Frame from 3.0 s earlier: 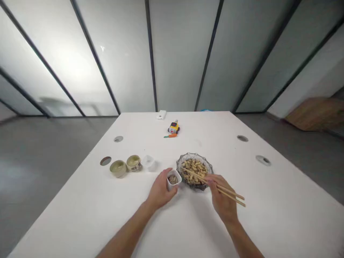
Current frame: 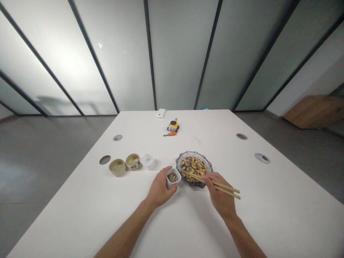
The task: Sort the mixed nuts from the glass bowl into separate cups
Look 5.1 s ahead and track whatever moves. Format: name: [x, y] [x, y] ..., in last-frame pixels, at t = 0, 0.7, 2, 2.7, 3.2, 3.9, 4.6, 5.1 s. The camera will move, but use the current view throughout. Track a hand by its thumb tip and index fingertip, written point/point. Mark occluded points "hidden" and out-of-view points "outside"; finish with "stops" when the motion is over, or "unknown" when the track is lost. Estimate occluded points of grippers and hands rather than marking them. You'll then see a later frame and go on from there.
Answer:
pair of wooden chopsticks: [211, 182] [222, 183] [218, 184] [216, 186] [215, 190] [219, 187] [217, 187] [225, 187]
right hand: [204, 176]/[201, 179] [218, 175]/[212, 181] [217, 177]/[210, 182] [208, 181]/[206, 184] [206, 185]/[202, 185] [212, 180]/[207, 183] [207, 181]/[205, 185] [218, 180]/[212, 183]

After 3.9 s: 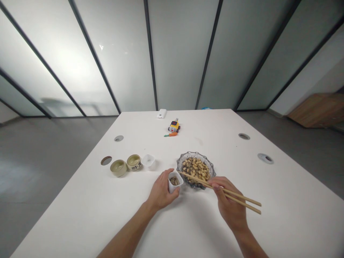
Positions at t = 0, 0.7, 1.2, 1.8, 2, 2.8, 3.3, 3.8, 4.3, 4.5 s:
pair of wooden chopsticks: [220, 189] [218, 189] [227, 188] [229, 188] [225, 189] [235, 191] [228, 186] [230, 186] [231, 188] [228, 186]
right hand: [213, 182]/[208, 185] [208, 183]/[206, 187] [219, 181]/[213, 184] [220, 180]/[218, 187] [216, 183]/[215, 188] [225, 182]/[218, 186] [222, 177]/[219, 184] [222, 177]/[218, 183] [224, 178]/[217, 185] [222, 177]/[218, 186]

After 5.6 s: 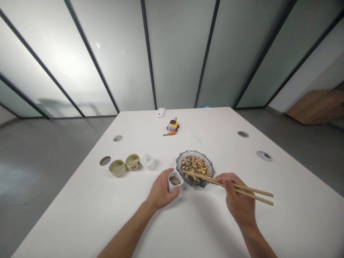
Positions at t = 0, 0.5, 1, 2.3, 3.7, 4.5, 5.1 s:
pair of wooden chopsticks: [228, 185] [220, 185] [224, 184] [230, 184] [222, 186] [232, 186] [231, 186]
right hand: [223, 176]/[216, 182] [212, 178]/[208, 182] [217, 177]/[212, 181] [222, 175]/[217, 180] [211, 181]/[209, 184] [222, 178]/[219, 183] [219, 178]/[216, 181]

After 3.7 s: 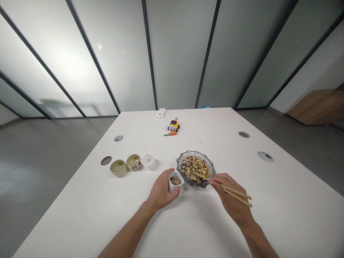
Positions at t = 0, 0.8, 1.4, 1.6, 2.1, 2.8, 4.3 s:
pair of wooden chopsticks: [221, 186] [232, 187] [231, 187] [234, 187] [235, 189] [226, 187] [215, 190]
right hand: [211, 181]/[209, 184] [222, 179]/[219, 183] [219, 178]/[216, 181] [224, 178]/[219, 181] [223, 179]/[218, 182] [213, 180]/[211, 182] [207, 187]/[204, 186]

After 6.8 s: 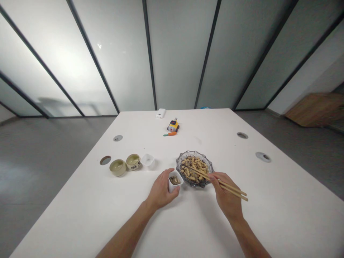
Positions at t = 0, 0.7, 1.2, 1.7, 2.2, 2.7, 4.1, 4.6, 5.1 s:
right hand: [211, 175]/[207, 177] [215, 178]/[209, 180] [205, 180]/[202, 180] [217, 177]/[211, 180] [206, 176]/[202, 176] [217, 176]/[211, 178] [206, 174]/[203, 174] [216, 173]/[211, 173] [211, 173]/[206, 174]

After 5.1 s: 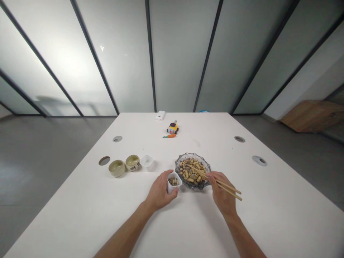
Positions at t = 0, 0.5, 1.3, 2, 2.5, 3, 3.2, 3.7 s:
pair of wooden chopsticks: [215, 181] [212, 181] [215, 181] [210, 179] [216, 180] [208, 182] [216, 182] [213, 180]
right hand: [209, 175]/[205, 176] [206, 176]/[202, 177] [210, 175]/[206, 177] [205, 175]/[201, 175] [209, 174]/[205, 175] [203, 177]/[198, 176] [211, 175]/[206, 176] [207, 176]/[203, 175]

